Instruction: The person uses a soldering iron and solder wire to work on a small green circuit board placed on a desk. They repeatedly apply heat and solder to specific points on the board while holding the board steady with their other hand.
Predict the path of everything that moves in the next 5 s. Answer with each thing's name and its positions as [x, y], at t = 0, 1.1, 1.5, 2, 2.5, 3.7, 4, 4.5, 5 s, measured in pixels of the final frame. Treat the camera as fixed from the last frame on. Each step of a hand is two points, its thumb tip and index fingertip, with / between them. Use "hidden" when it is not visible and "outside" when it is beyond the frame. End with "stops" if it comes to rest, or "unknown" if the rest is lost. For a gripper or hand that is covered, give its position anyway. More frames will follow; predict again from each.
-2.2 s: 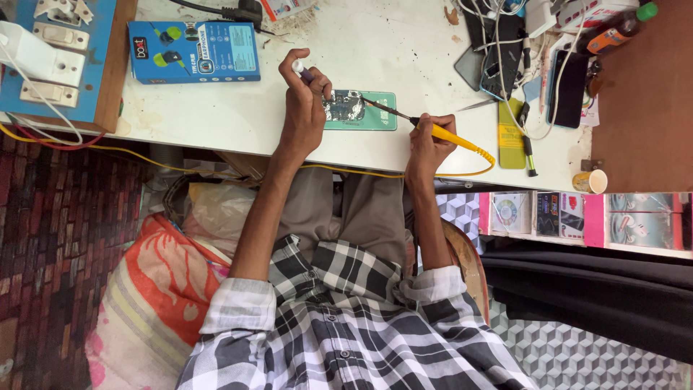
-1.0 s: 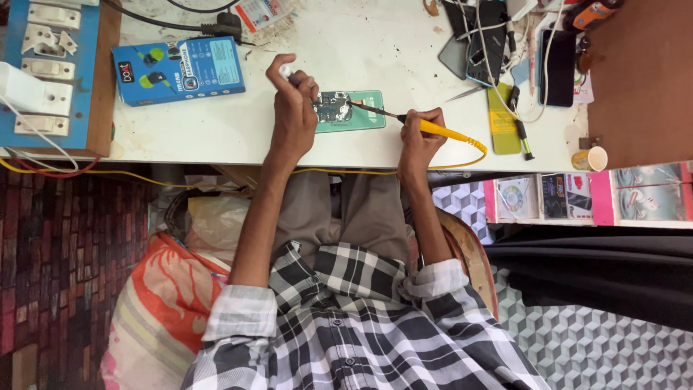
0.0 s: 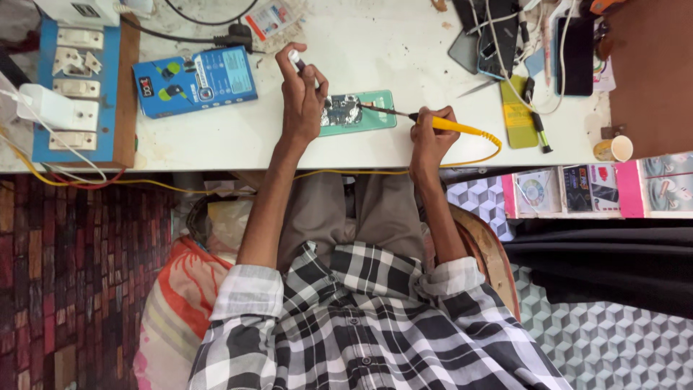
purple tube with white cap: [301, 65] [309, 72] [308, 71] [310, 71] [308, 74] [308, 76] [303, 73] [300, 79] [300, 80]
left hand: [309, 65]/[307, 49] [317, 71]/[315, 57] [317, 71]/[313, 58] [318, 72]/[315, 59] [318, 74]/[313, 60] [319, 73]/[313, 63] [318, 72]/[311, 63] [317, 75]/[310, 64] [313, 73]/[306, 60]
right hand: [424, 107]/[430, 121] [426, 104]/[431, 118] [425, 105]/[432, 119] [424, 107]/[432, 122] [430, 107]/[434, 123] [422, 112]/[431, 123] [425, 111]/[431, 123] [427, 111]/[428, 105] [428, 114]/[427, 124]

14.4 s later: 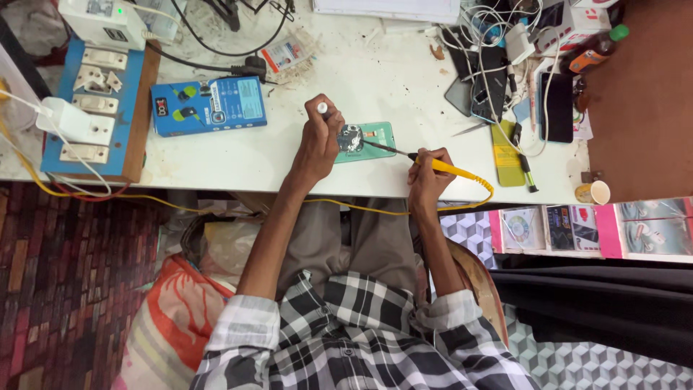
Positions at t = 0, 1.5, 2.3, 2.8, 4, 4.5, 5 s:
yellow soldering iron: [433, 164] [447, 163] stops
purple tube with white cap: [326, 113] [317, 110] [350, 127] [348, 113] [306, 98] [304, 104] [300, 105]
left hand: [337, 114]/[328, 107] [331, 107]/[323, 103] [359, 140]/[346, 126] [354, 128]/[340, 121] [315, 103]/[312, 91] [311, 112]/[297, 87] [314, 109]/[288, 82]
right hand: [423, 147]/[424, 159] [447, 146]/[437, 157] stops

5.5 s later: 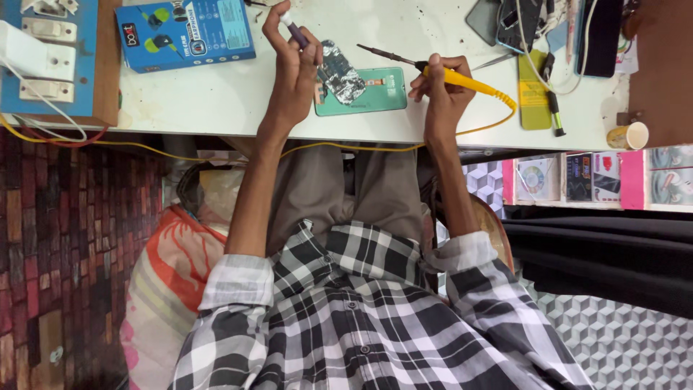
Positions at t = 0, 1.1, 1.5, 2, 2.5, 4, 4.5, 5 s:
yellow soldering iron: [442, 74] [447, 79] [445, 80] [442, 88] [434, 93] [430, 96] [428, 98] [443, 77]
purple tube with white cap: [297, 34] [290, 33] [295, 36] [296, 51] [306, 48] [302, 46] [300, 51] [306, 54]
small dark circuit board: [339, 73] [338, 77] [341, 84] stops
left hand: [311, 43]/[289, 8] [308, 32]/[285, 0] [312, 42]/[289, 9] [311, 54]/[288, 16] [315, 63]/[300, 13] [316, 50]/[304, 25] [316, 52]/[302, 27] [316, 62]/[307, 30]
right hand: [439, 59]/[436, 69] [446, 61]/[438, 77] [443, 61]/[437, 77] [436, 63]/[435, 82] [422, 71]/[428, 86] [417, 85]/[425, 89] [416, 85]/[424, 88] [437, 68]/[438, 62]

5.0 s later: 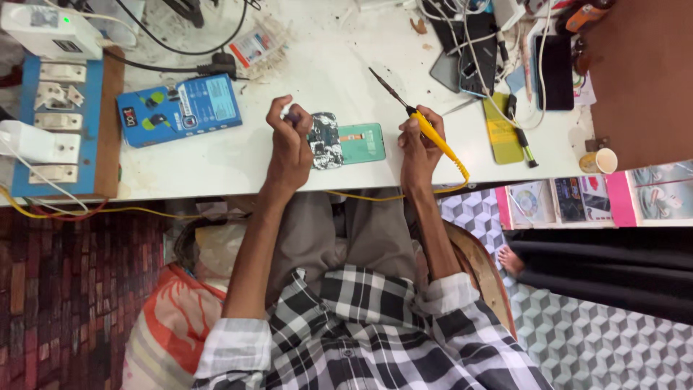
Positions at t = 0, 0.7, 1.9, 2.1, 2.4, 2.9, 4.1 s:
yellow soldering iron: [423, 125] [417, 137] [421, 134] [431, 135] [420, 135] stops
left hand: [302, 123]/[291, 97] [306, 120]/[292, 101] [309, 120]/[297, 105] [312, 117]/[299, 103] [309, 122]/[294, 111] stops
right hand: [416, 118]/[417, 111] [410, 117]/[408, 133] [413, 120]/[413, 137] stops

